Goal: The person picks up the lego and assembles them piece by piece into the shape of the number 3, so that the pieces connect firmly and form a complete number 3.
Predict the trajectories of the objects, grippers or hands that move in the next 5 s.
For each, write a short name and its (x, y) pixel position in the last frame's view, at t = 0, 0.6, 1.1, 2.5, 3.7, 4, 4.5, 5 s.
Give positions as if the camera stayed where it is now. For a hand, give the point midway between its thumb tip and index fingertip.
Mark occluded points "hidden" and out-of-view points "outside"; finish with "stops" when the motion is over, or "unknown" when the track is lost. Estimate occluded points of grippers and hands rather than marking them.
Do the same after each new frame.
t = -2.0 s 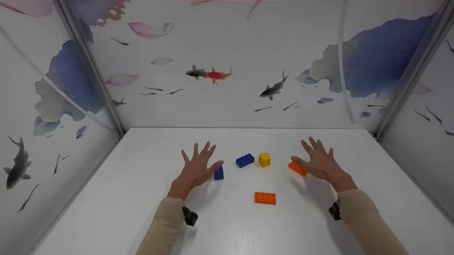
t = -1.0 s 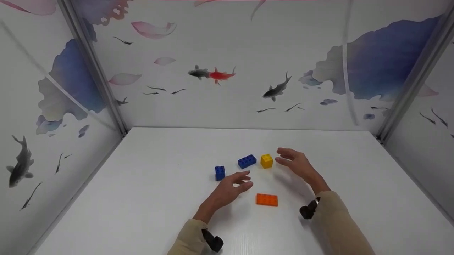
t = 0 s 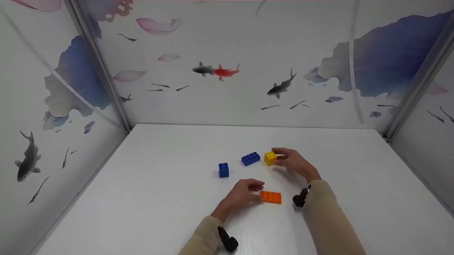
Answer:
yellow square brick: (270, 159) (271, 158) (273, 159) (279, 187) (277, 193) stops
right hand: (275, 157) (275, 156) (277, 157) (283, 187) (281, 192) stops

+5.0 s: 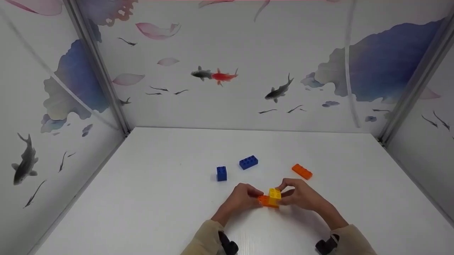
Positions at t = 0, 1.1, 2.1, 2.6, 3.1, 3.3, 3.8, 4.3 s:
left hand: (265, 200) (265, 200) (255, 175) (249, 164) (247, 161) (248, 161) (249, 162) (251, 163)

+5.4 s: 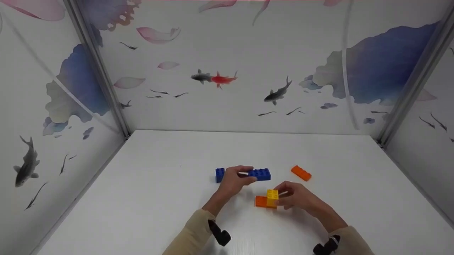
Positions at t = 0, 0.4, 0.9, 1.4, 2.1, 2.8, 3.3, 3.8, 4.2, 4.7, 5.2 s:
long blue brick: (260, 175) (262, 182) (266, 188) (267, 190) stops
left hand: (258, 173) (261, 180) (265, 185) (267, 187) (267, 187) (268, 188) (268, 188) (268, 189) (268, 189) (268, 189) (264, 184)

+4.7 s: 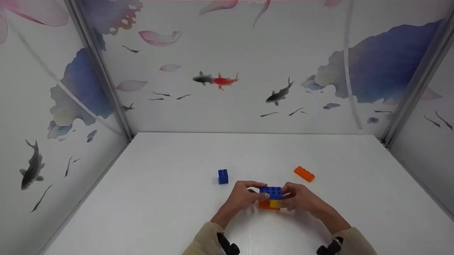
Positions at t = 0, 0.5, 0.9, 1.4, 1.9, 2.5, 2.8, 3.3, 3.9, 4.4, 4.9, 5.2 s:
blue square brick: (223, 176) (223, 176) (223, 176) (223, 176) (223, 176) (223, 177) (223, 177) (223, 172) (236, 166) (247, 170) (265, 175) (271, 178)
left hand: (271, 191) (267, 185) (250, 169) (229, 164) (222, 167) (226, 173) (226, 174) (225, 170) (237, 163) (249, 166) (267, 171) (272, 174)

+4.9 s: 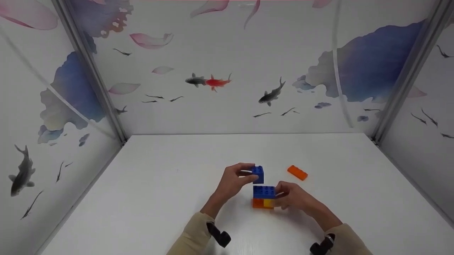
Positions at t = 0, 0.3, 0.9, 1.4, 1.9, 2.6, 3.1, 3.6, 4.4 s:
blue square brick: (258, 174) (264, 177) (270, 184) stops
left hand: (260, 170) (266, 173) (272, 180) (272, 179) (273, 182) (272, 183) (272, 184) (272, 184) (268, 190)

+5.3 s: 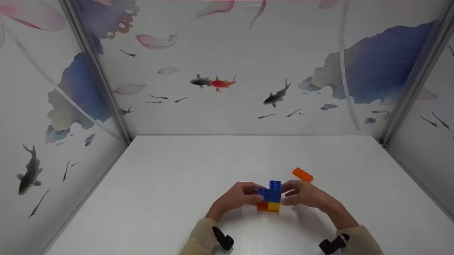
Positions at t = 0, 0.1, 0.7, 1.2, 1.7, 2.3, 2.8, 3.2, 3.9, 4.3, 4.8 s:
flat orange brick: (303, 174) (303, 174) (303, 174) (303, 174) (303, 174) (302, 175) (299, 170) (293, 160) (279, 161) (272, 170) (269, 178)
right hand: (282, 196) (282, 192) (297, 166) (309, 167) (311, 174) (311, 177) (308, 173) (302, 162) (289, 163) (281, 171) (278, 178)

